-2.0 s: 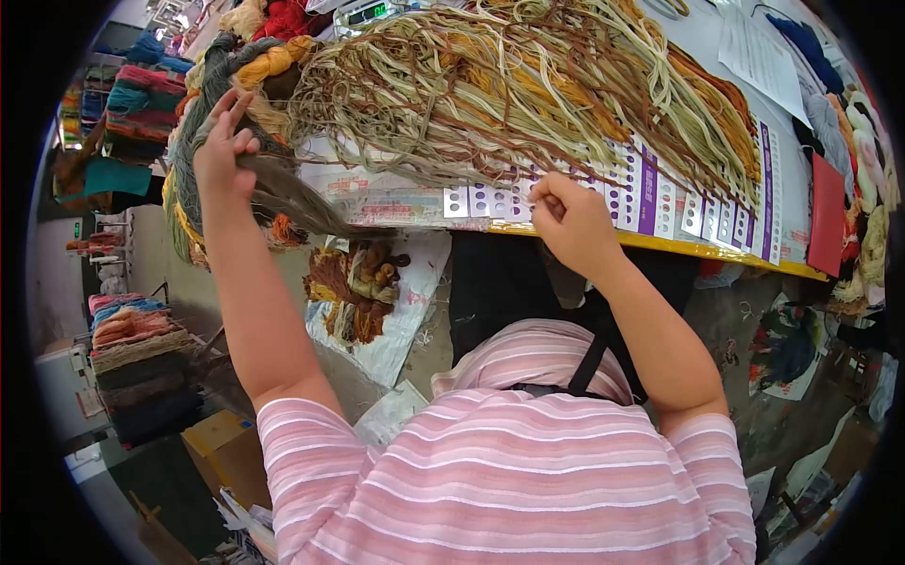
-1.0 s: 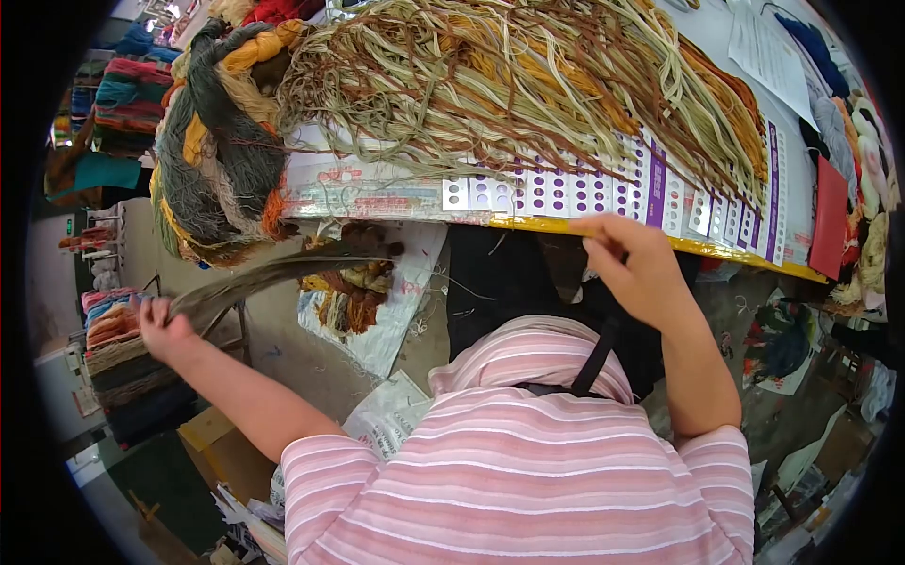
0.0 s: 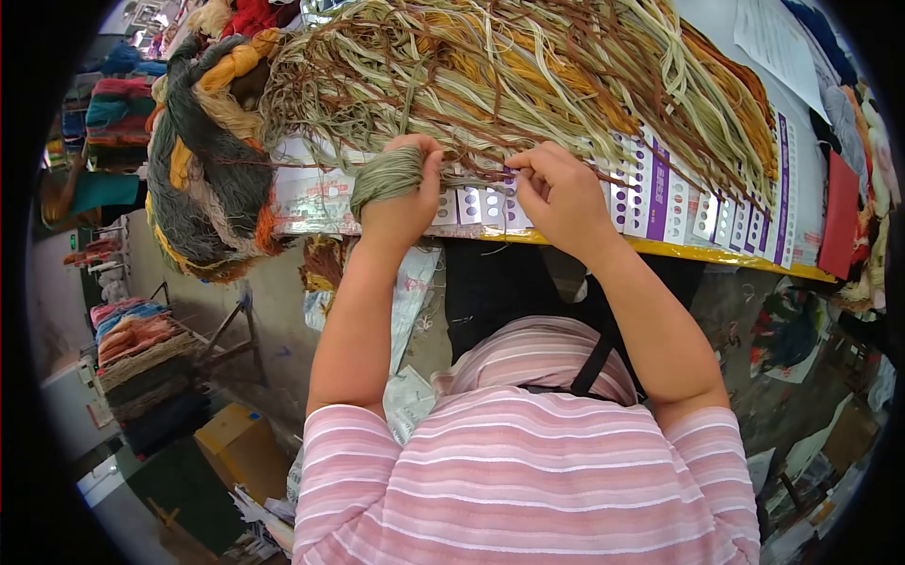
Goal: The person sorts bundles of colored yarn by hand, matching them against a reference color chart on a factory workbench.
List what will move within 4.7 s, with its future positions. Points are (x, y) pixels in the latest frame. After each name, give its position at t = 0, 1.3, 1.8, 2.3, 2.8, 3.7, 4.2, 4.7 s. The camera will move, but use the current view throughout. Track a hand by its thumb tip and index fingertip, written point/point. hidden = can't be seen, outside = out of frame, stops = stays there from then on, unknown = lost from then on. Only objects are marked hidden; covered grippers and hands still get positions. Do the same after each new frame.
sage green yarn bundle: (387, 177) (433, 195) (428, 196) (369, 160) (205, 155) (401, 301) (407, 311) (386, 295)
left hand: (442, 155)/(438, 150) (485, 192)/(484, 187) (479, 192)/(479, 186) (408, 133)/(412, 130) (160, 51)/(147, 46) (371, 273)/(419, 221) (380, 293)/(441, 249) (423, 321)/(448, 258)
right hand: (523, 183)/(519, 171) (507, 194)/(511, 187) (507, 195)/(507, 185) (522, 184)/(516, 172) (500, 198)/(498, 175) (428, 292)/(429, 271) (447, 313)/(439, 308) (456, 323)/(445, 323)

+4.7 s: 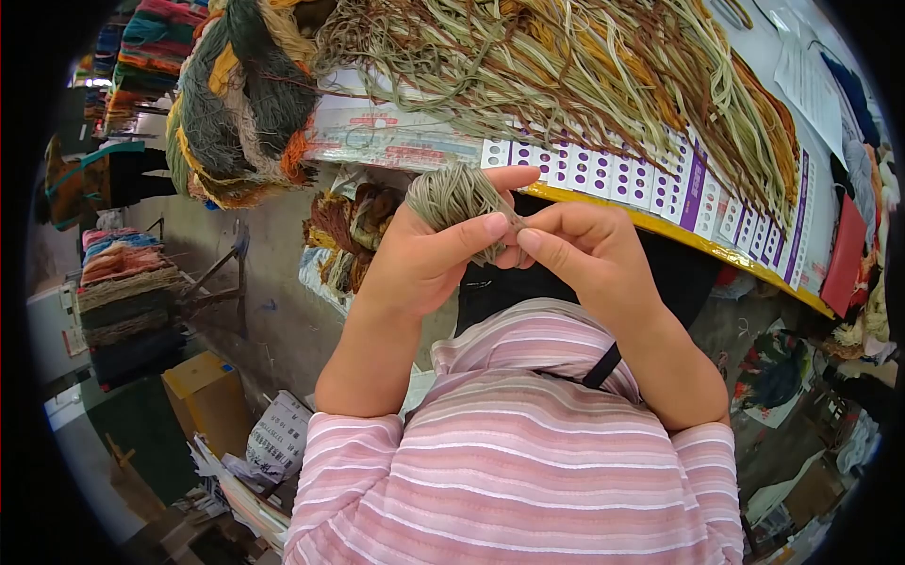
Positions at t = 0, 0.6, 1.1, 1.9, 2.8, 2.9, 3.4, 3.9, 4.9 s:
sage green yarn bundle: (455, 196) (329, 167) (420, 143) (537, 128) (550, 119) (516, 100) (447, 71) (451, 147) (421, 148)
sage green yarn strand: hidden (654, 238) (642, 214) (615, 169) (602, 151) (586, 143) (541, 135) (532, 123) hidden
left hand: (498, 224)/(526, 175) (251, 190)/(276, 117) (347, 127)/(368, 98) (584, 152)/(583, 160) (593, 152)/(578, 145) (571, 127)/(548, 124) (487, 103)/(484, 105) (417, 66)/(444, 78) (436, 60)/(459, 50)
right hand: (526, 238)/(509, 241) (841, 233)/(836, 210) (854, 232)/(846, 205) (604, 169)/(605, 161) (614, 168)/(620, 154) (608, 175)/(615, 156) (603, 182)/(613, 156) (583, 196)/(612, 151) (583, 195)/(598, 184)

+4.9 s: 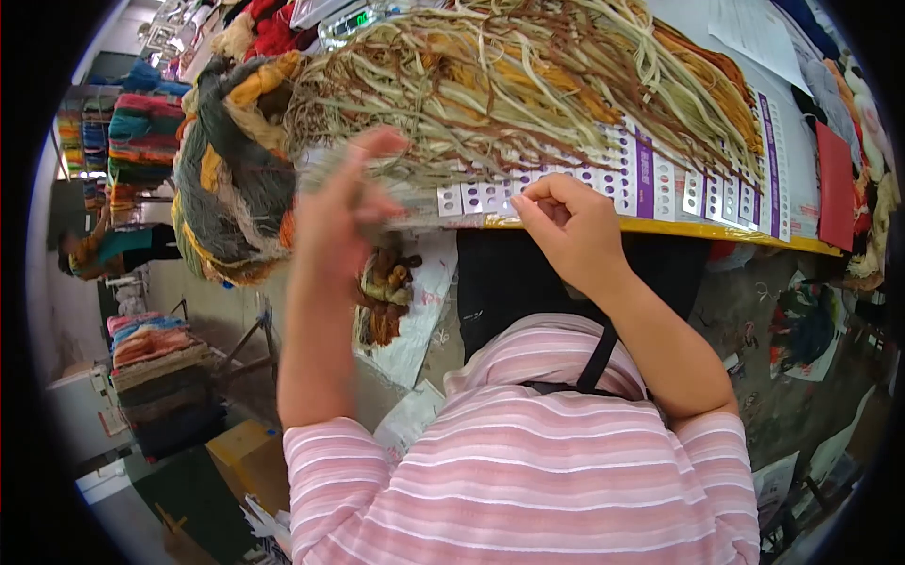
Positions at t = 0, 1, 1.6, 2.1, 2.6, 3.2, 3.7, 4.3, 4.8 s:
sage green yarn bundle: (365, 219) (448, 259) (309, 275) (459, 192) (499, 164) (454, 174) (443, 130) (344, 135) (522, 227)
sage green yarn strand: hidden (483, 243) (693, 242) (546, 170) (659, 197) hidden hidden hidden hidden
left hand: (354, 147)/(376, 128) (448, 224)/(496, 198) (214, 270)/(216, 259) (496, 197)/(510, 183) (544, 180)/(542, 180) (448, 134)/(451, 139) (480, 138)/(463, 133) (334, 61)/(353, 53) (520, 163)/(573, 172)
right hand: (511, 221)/(527, 206) (505, 265)/(499, 267) (880, 262)/(878, 240) (580, 170)/(577, 169) (558, 183)/(560, 183) (566, 189)/(566, 184) (561, 186)/(563, 165) (545, 193)/(556, 179) (554, 214)/(542, 229)

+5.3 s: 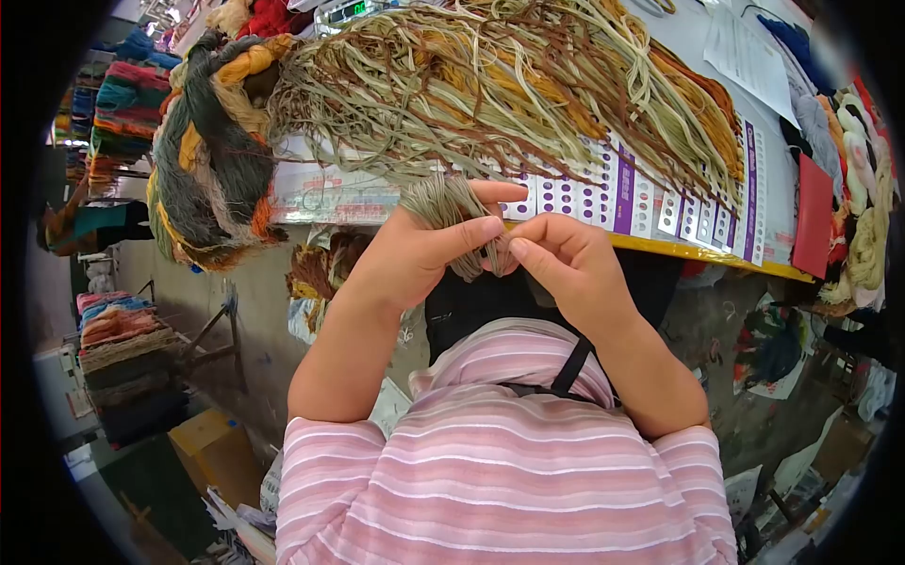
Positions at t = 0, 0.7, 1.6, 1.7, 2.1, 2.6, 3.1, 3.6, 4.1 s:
sage green yarn bundle: (447, 206) (433, 207) (303, 246) (370, 204) (486, 176) (488, 158) (480, 171) (398, 169) (391, 137)
sage green yarn strand: hidden hidden (674, 375) (641, 348) (551, 178) (550, 176) (550, 167) hidden hidden
left hand: (499, 223)/(515, 194) (489, 235)/(499, 185) (216, 200)/(234, 171) (322, 166)/(354, 144) (540, 189)/(544, 187) (529, 166)/(526, 173) (507, 148)/(509, 135) (410, 89)/(388, 104) (389, 63)/(419, 53)
right hand: (516, 248)/(504, 251) (502, 254)/(497, 253) (853, 272)/(850, 245) (756, 198)/(745, 177) (560, 183)/(563, 182) (570, 198)/(566, 185) (575, 186)/(579, 186) (566, 202)/(568, 179) (550, 193)/(558, 176)

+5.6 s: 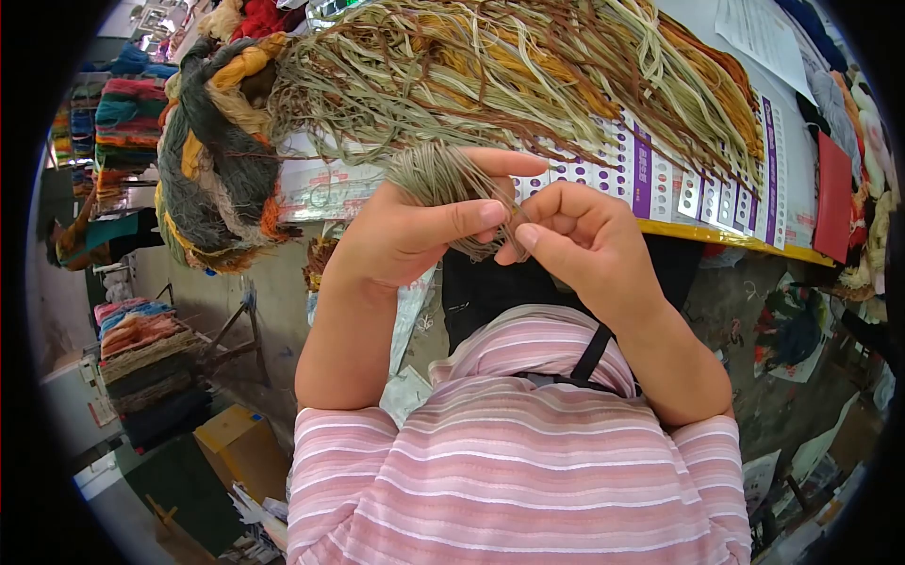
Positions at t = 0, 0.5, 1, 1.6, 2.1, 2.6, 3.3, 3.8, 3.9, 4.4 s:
sage green yarn bundle: (444, 179) (443, 175) (450, 178) (450, 180) (440, 179) (302, 237) (504, 175) (510, 184) (512, 182) (524, 159)
sage green yarn strand: hidden hidden hidden hidden (519, 190) (714, 264) (714, 204) (697, 192) stops
left hand: (501, 210)/(529, 164) (500, 214)/(527, 161) (517, 232)/(524, 134) (523, 229)/(530, 142) (520, 227)/(528, 147) (200, 218)/(199, 200) (559, 183)/(566, 173) (574, 188)/(576, 177) (579, 184)/(579, 172) (576, 168)/(578, 168)
right hand: (523, 236)/(519, 233) (530, 233)/(524, 229) (525, 249)/(526, 241) (535, 250)/(536, 246) (553, 237)/(554, 240) (858, 305)/(860, 284) (610, 164)/(604, 165) (594, 168)/(598, 170) stops

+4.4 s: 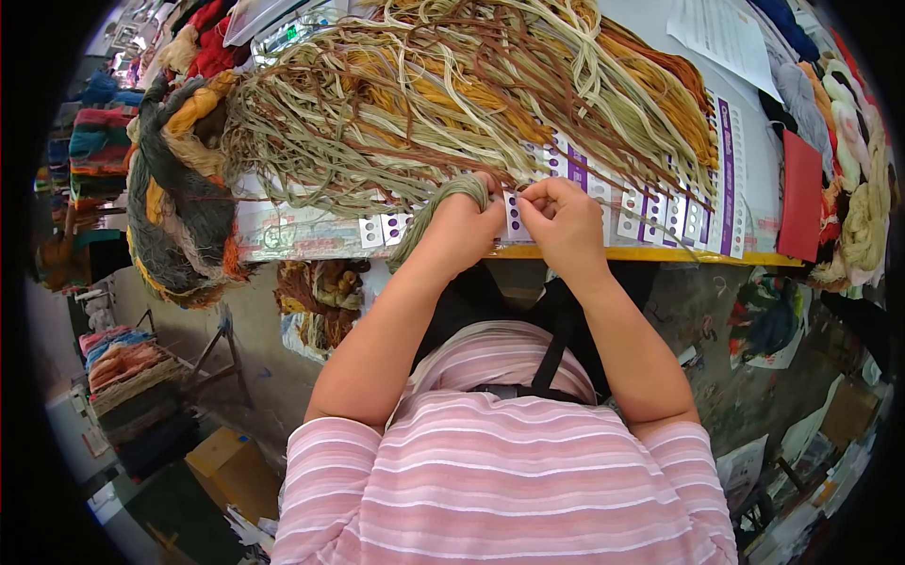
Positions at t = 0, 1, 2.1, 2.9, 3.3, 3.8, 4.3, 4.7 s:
sage green yarn bundle: (450, 198) (454, 184) (422, 281) (370, 259) (365, 258) (340, 302) (270, 280) (463, 210)
sage green yarn strand: (632, 216) (513, 202) hidden hidden hidden hidden hidden hidden
sage green yarn strand: hidden hidden hidden hidden hidden (486, 343) (736, 343) (536, 196)
left hand: (502, 202)/(506, 201) (509, 208)/(498, 198) (408, 219)/(487, 183) (426, 289)/(453, 240) (422, 300)/(453, 237) (330, 345)/(371, 321) (151, 255)/(153, 216) (518, 222)/(524, 211)
right hand: (525, 202)/(528, 199) (527, 207)/(533, 200) (444, 274)/(447, 256) (445, 302)/(440, 294) (442, 310)/(445, 308) (615, 284)/(590, 298) (864, 365)/(870, 345) (567, 202)/(563, 204)

